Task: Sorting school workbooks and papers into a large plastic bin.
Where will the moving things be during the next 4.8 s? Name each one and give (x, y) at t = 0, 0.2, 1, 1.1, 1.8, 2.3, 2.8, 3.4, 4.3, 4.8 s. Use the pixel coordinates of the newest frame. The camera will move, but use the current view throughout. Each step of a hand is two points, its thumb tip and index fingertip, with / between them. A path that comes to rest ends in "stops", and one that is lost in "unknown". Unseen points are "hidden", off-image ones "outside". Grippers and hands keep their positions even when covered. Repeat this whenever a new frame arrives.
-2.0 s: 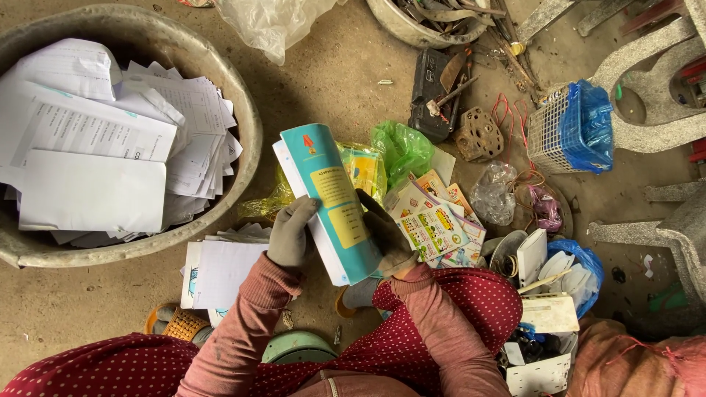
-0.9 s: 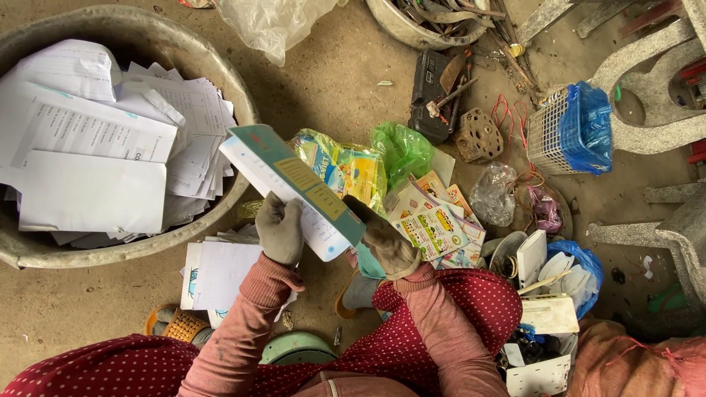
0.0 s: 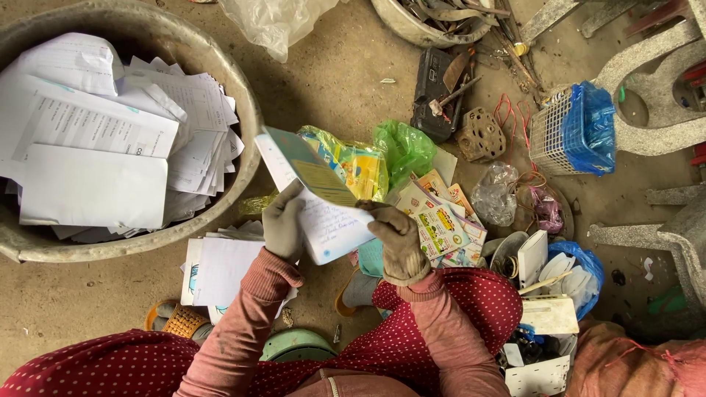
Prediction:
teal Tập viết 3 workbook with white title page: (317, 196) (310, 190) (333, 182) (344, 186) (357, 181) (358, 184) (299, 176) (346, 212) (277, 198) (134, 166)
teal workbook cover: hidden hidden hidden hidden hidden hidden hidden (397, 166) (387, 165) (448, 217)
left hand: (295, 203)/(300, 186) (295, 191)/(300, 178) (349, 228)/(333, 186) (359, 238)/(346, 194) (366, 245)/(357, 200) (348, 234)/(351, 201) (280, 191)/(272, 158) (357, 234)/(341, 202) (189, 175)/(188, 171) (151, 209)/(93, 220)
right hand: (372, 224)/(368, 217) (362, 237)/(365, 226) (366, 224)/(362, 203) (365, 226)/(363, 200) (361, 234)/(363, 201) (371, 228)/(364, 213) (412, 207)/(366, 177) (367, 239)/(364, 208) (436, 174)/(433, 165) (434, 235)/(451, 218)

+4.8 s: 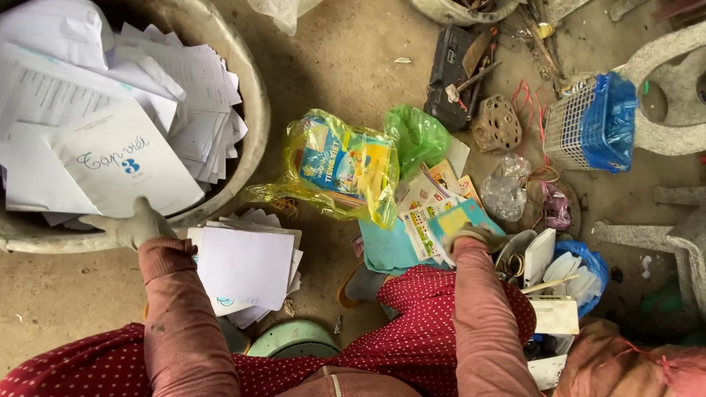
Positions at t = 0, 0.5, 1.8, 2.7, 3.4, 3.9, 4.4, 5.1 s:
teal Tập viết 3 workbook with white title page: (124, 160) (102, 168) stops
blue Tiếng Việt 3 workbook: (340, 157) (339, 151) (369, 250) (374, 273) (341, 241) (321, 225) (356, 222) (348, 252)
blue workbook cover with yellow panels: hidden hidden hidden hidden hidden hidden (369, 249) (398, 241)
left hand: (144, 207)/(81, 217) (173, 197)/(127, 192) (307, 222)/(315, 210) (339, 233)/(361, 233) (322, 211)/(305, 175) (302, 201)/(252, 152) (373, 256)/(351, 200) (338, 238)/(346, 213)
right hand: (447, 242)/(466, 224) (337, 206)/(339, 166) (428, 219)/(404, 197) (377, 232)/(356, 218) (398, 214)/(377, 197) (387, 242)/(366, 219) (404, 230)/(366, 249) (408, 221)/(386, 182)

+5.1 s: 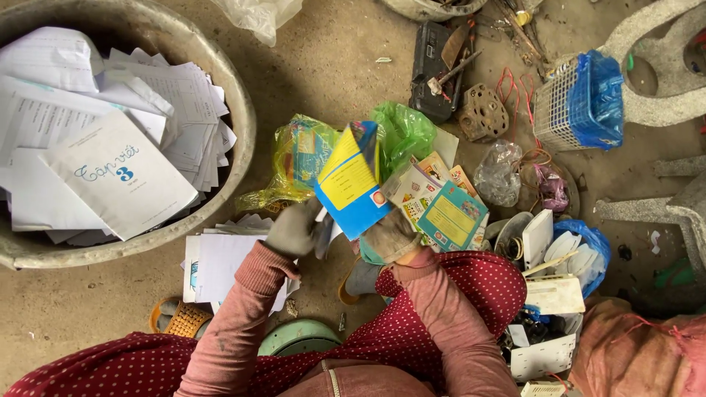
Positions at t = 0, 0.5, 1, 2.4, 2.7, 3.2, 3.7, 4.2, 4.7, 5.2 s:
blue Tiếng Việt 3 workbook: (328, 221) (151, 128) (122, 143) (111, 179) stops
blue workbook cover with yellow panels: (353, 182) (463, 162) (457, 231) stops
blue Tiếng Việt 1 workbook: (309, 154) (309, 154) (309, 154) (323, 163) (338, 172) (358, 259) (357, 259) (346, 228) stops
left hand: (325, 224)/(331, 203) (130, 182)/(130, 173) (156, 194)/(91, 200) (196, 194)/(136, 184) (276, 188)/(244, 157) (328, 222)/(353, 221) (329, 235)/(354, 214) (307, 208)/(340, 200) (327, 224)/(333, 192) (324, 212)/(281, 170)
right hand: (382, 197)/(363, 169) (465, 203)/(475, 192) (339, 187)/(341, 169) (356, 203)/(350, 194) (380, 180)/(372, 169) (369, 237)/(358, 209) (361, 229)/(346, 213) (369, 215)/(370, 194) (385, 198)/(370, 192) (381, 199)/(373, 184)

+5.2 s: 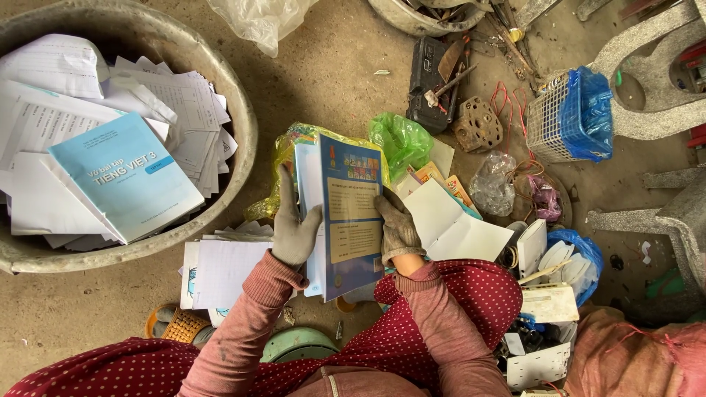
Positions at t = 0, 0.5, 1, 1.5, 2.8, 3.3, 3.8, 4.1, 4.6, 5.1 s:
blue Tiếng Việt 1 workbook: (342, 218) (337, 218) (316, 205) (296, 195) (151, 149) (133, 161) (130, 168) stops
blue workbook cover with pale yellow panels: hidden hidden hidden (348, 165) (480, 162) (446, 220) stops
blue Tập viết 3 workbook with white title page: (326, 156) (326, 156) (326, 156) (326, 156) (326, 156) (326, 156) (326, 149) (322, 161) (345, 158) (341, 209)
left hand: (323, 209)/(281, 168) (356, 231)/(302, 167) (297, 196)/(284, 176) (307, 201)/(267, 161) (111, 196)/(117, 197) (182, 190)/(116, 188) (233, 194)/(201, 183) (244, 188)/(212, 173) (308, 210)/(293, 181) (313, 216)/(331, 203)
right hand: (379, 196)/(370, 183) (364, 215)/(375, 186) (376, 234)/(358, 196) (359, 219)/(331, 212) (470, 215)/(495, 183) (354, 181)/(353, 174) (340, 212)/(345, 176) (349, 208)/(347, 203) (399, 189)/(394, 167) (361, 229)/(355, 199)

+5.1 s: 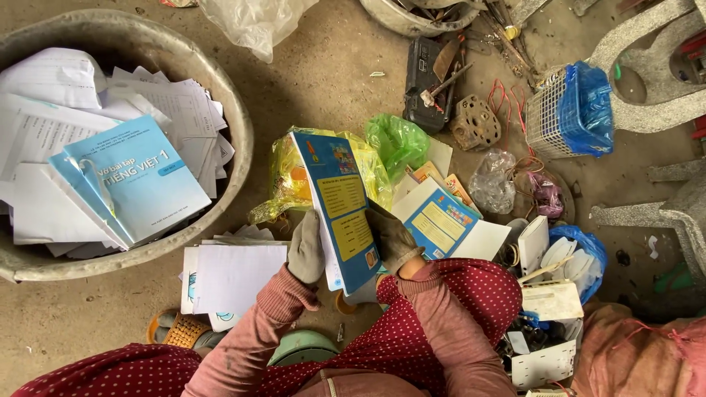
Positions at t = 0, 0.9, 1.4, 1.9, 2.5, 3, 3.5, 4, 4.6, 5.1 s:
blue Tập viết 3 workbook with white title page: (336, 212) (339, 208) (334, 212) (290, 192) (326, 175) (308, 206) (133, 152) (132, 166) stops
blue workbook cover with yellow panels: hidden hidden hidden hidden (416, 140) (396, 152) (440, 191) (427, 217) stops
orange workbook: hidden (321, 156) (321, 156) (321, 156) (321, 156) (321, 156) (321, 156) (321, 156) (325, 169) (347, 154)
left hand: (313, 219)/(330, 207) (320, 212)/(337, 206) (337, 220)/(344, 220) (293, 201)/(302, 200) (304, 201)/(273, 170) (295, 198)/(302, 189) (139, 192)/(123, 199) (180, 189)/(118, 195) (202, 189)/(144, 184) (241, 189)/(198, 166)
right hand: (361, 232)/(354, 202) (365, 219)/(339, 217) (362, 223)/(341, 220) (366, 234)/(353, 205) (396, 204)/(375, 199) (414, 191)/(399, 180) (453, 222)/(469, 196) (351, 195)/(342, 179) (352, 212)/(343, 199) (381, 164)/(384, 163)

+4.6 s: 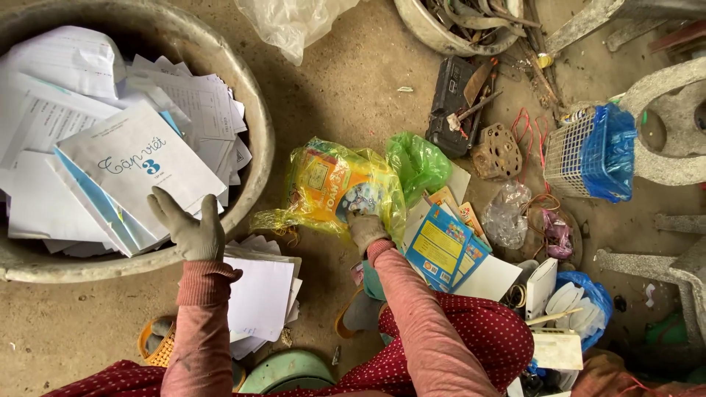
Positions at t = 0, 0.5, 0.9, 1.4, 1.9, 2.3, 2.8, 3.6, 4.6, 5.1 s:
orange workbook: (342, 190) (378, 194) (381, 294) (369, 280) (373, 284) (366, 281) (372, 287) (371, 282) (375, 290) (339, 277)
left hand: (211, 198)/(151, 187) (256, 209)/(213, 180) (332, 240)/(344, 212) (334, 236)/(351, 231) (349, 246)/(360, 236) (342, 244)/(352, 229) (354, 252)/(359, 238) (355, 253)/(359, 240) (356, 250)/(361, 243) (323, 234)/(324, 225)
right hand: (359, 226)/(351, 211) (400, 189)/(402, 187) (408, 243)/(400, 218) (375, 259)/(374, 228) (380, 261)/(367, 238) (387, 238)/(371, 223) (376, 258)/(368, 232) (381, 251)/(368, 231) (368, 276)/(354, 248) (420, 256)/(377, 230)

